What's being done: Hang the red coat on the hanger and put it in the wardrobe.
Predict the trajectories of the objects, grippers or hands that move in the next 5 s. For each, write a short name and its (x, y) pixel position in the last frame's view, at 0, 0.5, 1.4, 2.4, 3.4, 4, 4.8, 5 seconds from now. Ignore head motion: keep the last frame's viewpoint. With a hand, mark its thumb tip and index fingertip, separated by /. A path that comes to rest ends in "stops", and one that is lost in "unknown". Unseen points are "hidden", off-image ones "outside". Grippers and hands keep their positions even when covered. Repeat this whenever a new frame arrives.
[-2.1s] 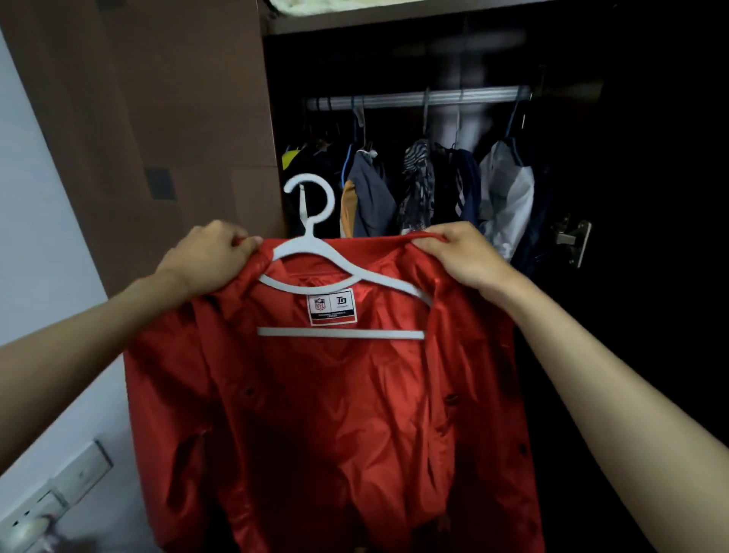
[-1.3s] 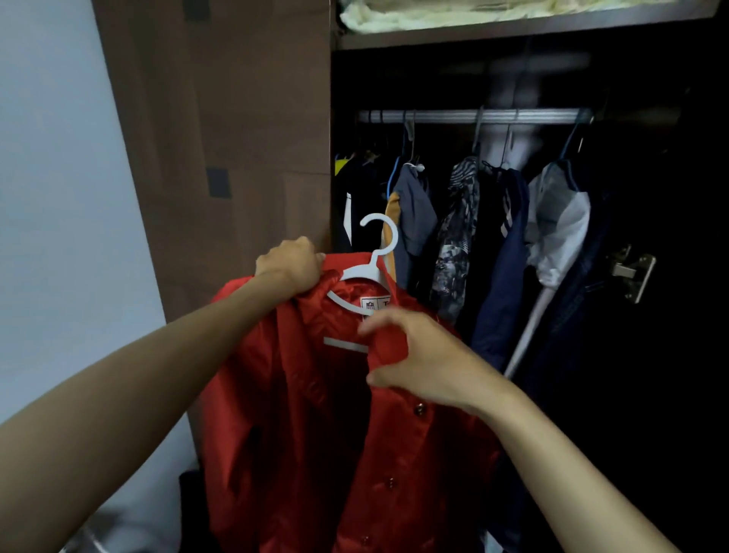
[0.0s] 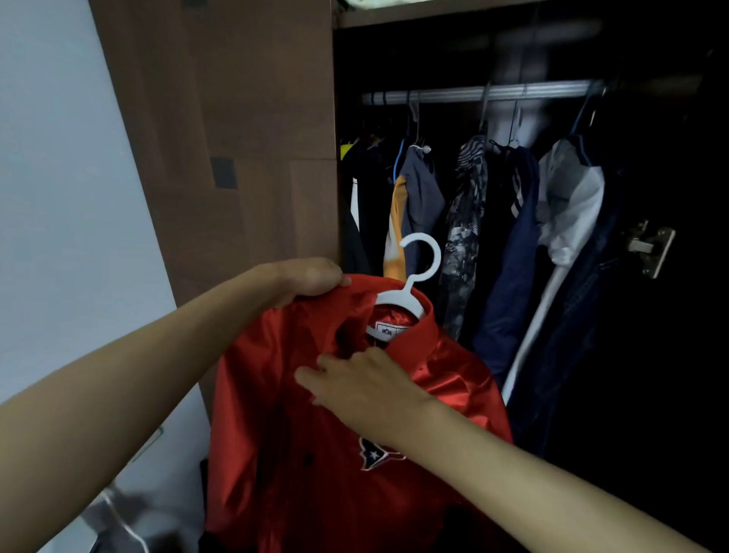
red satin jacket: (347, 433) (360, 425) (355, 420) (334, 444) (335, 428) (341, 426) (342, 431) (340, 433)
white plastic hanger: (402, 298) (403, 295) (383, 275) (390, 299) (372, 277) (377, 277) (396, 294) (395, 294)
left hand: (347, 279)/(346, 293) (350, 281)/(345, 298) (334, 270)/(328, 285) (336, 279)/(331, 291) (323, 274)/(324, 288) (327, 273)/(328, 291) (348, 283)/(331, 296) (348, 281)/(330, 294)
right hand: (322, 400)/(313, 381) (337, 390)/(330, 389) (396, 377)/(375, 367) (338, 393)/(325, 393) (375, 339)/(379, 333) (377, 352)/(358, 343) (352, 365)/(352, 356) (348, 369)/(346, 362)

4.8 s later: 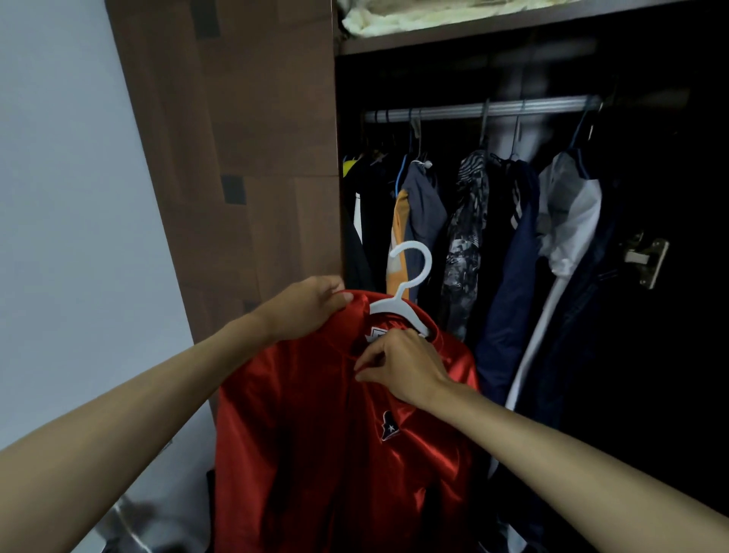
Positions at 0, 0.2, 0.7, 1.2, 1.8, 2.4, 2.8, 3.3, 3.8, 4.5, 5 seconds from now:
red satin jacket: (342, 439) (339, 441) (339, 445) (339, 446) (340, 442) (326, 434) (344, 443) (374, 439) (377, 440) (331, 393) (309, 396)
white plastic hanger: (395, 304) (394, 305) (387, 311) (387, 316) (381, 311) (352, 317) (373, 302) (407, 294) (375, 291) (331, 190) (311, 185)
left hand: (349, 294)/(332, 307) (349, 292)/(331, 305) (340, 301)/(321, 313) (340, 305)/(322, 318) (335, 300)/(316, 315) (334, 256)/(318, 259) (329, 307)/(338, 297) (269, 316)/(261, 323) (358, 298)/(336, 318) (291, 218)/(297, 216) (267, 216)/(271, 218)
right hand: (353, 375)/(353, 365) (348, 378)/(347, 372) (349, 394)/(347, 384) (358, 382)/(350, 376) (367, 311)/(393, 327) (364, 284)/(370, 295) (380, 260)/(385, 269) (420, 253)/(423, 263) (374, 241)/(378, 245) (463, 305)/(468, 290) (421, 287)/(440, 249)

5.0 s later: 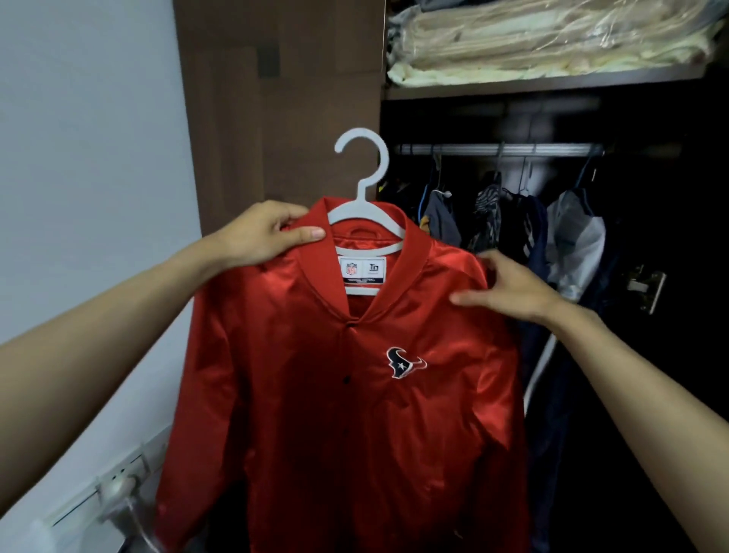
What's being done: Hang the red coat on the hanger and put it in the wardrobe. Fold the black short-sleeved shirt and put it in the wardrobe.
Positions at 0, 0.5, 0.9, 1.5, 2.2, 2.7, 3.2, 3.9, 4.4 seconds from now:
red satin jacket: (351, 393) (374, 414) (485, 426) (463, 364) (440, 302) (440, 307) (406, 331) hidden hidden
white plastic hanger: (360, 209) (399, 247) (544, 260) (485, 204) (468, 179) (464, 174) hidden hidden hidden
left hand: (325, 233)/(324, 235) (355, 263)/(357, 265) (490, 258)/(486, 254) (428, 190)/(421, 204) (425, 183)/(419, 196) (424, 195)/(418, 206) (175, 320)/(178, 329) unknown
right hand: (450, 302)/(465, 270) (399, 277)/(400, 285) (535, 286)/(512, 296) (459, 225)/(455, 232) (446, 192)/(453, 198) (437, 191)/(457, 193) (191, 306)/(199, 308) unknown

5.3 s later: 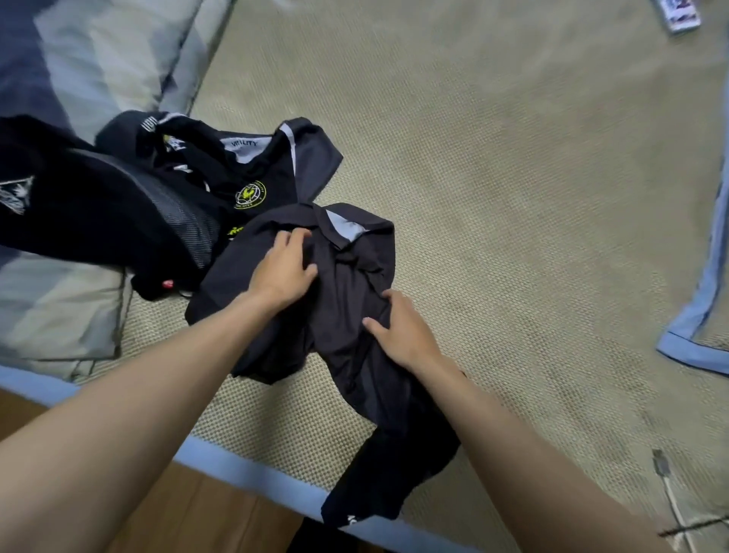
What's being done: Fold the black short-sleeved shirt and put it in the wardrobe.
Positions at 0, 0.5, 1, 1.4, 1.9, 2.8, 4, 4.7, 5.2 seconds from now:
black Astralis short-sleeved shirt: (342, 325) (338, 372) (359, 416) (492, 543) hidden hidden hidden hidden hidden
left hand: (316, 266)/(307, 240) (313, 331)/(329, 308) (277, 368)/(273, 322) (717, 354)/(580, 318) unknown
right hand: (364, 321)/(384, 296) (405, 411)/(392, 420) (411, 376)/(421, 374) (635, 330)/(635, 284) unknown

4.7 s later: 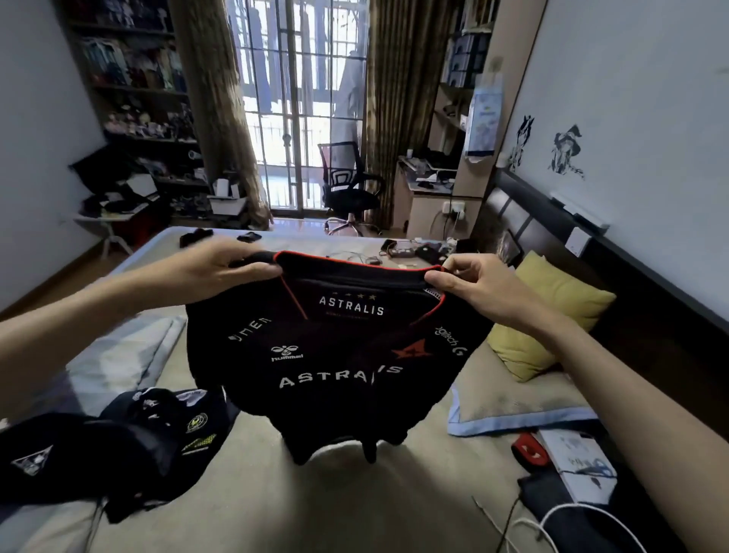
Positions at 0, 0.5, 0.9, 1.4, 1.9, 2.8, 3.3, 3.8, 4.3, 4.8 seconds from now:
black Astralis short-sleeved shirt: (339, 374) outside outside (332, 452) (331, 457) (338, 450) (340, 452) (342, 447) (328, 458) (343, 454)
left hand: (276, 264)/(279, 268) (294, 388)/(310, 397) (303, 481)/(292, 494) (307, 398)/(309, 401) (310, 372)/(301, 379) (377, 399)/(371, 382) (364, 383)/(357, 369) (363, 380)/(357, 366) (397, 415)/(392, 398) (339, 400)/(331, 383)
right hand: (425, 275)/(438, 293) (454, 398)/(444, 407) (410, 527)/(398, 515) (367, 408)/(368, 411) (356, 369)/(366, 382) (385, 391)/(393, 387) (408, 398)/(414, 403) (443, 424)/(454, 428) (455, 413)/(458, 406) (396, 414)/(404, 397)

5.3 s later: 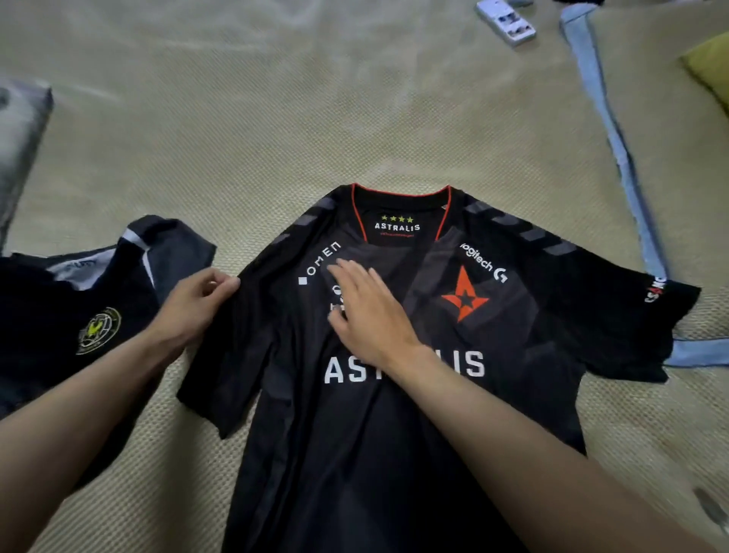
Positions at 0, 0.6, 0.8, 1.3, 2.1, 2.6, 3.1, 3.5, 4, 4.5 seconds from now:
black Astralis short-sleeved shirt: (404, 399) (376, 388) (372, 393) (371, 386) (334, 374) (362, 405) (384, 410) (380, 427) (383, 463) (378, 478)
left hand: (239, 282)/(237, 295) (140, 289)/(144, 302) (114, 276)/(119, 291) (118, 331)/(128, 326) (87, 326)/(63, 271) (121, 392)/(97, 346) outside outside outside outside
right hand: (336, 308)/(334, 266) (224, 300)/(244, 251) (223, 274)/(250, 230) (266, 220)/(284, 211) (194, 237)/(182, 221) (302, 356)/(301, 350) outside outside outside outside

